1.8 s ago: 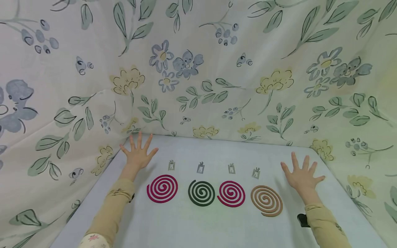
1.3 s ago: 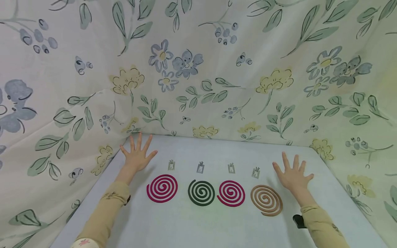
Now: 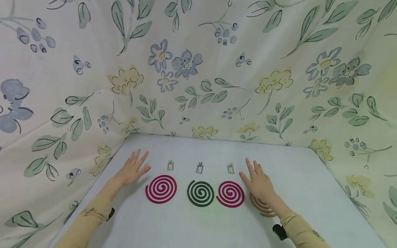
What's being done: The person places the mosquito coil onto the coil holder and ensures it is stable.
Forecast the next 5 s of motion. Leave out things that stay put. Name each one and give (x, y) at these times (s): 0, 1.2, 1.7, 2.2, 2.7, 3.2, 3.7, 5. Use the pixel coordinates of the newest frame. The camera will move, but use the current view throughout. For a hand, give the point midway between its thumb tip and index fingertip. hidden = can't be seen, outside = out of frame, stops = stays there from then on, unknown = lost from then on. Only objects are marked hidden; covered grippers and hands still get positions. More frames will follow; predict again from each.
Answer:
magenta spiral mosquito coil: (161, 189) (161, 189) (161, 189) (161, 189) (162, 189) (163, 188) (162, 186) (170, 173)
left hand: (147, 160) (153, 174) (154, 179) (153, 185) (153, 187) (154, 187) (153, 185) (157, 173)
right hand: (244, 167) (202, 172) (190, 180) (176, 189) (173, 194) (172, 193) (171, 189) (184, 175)

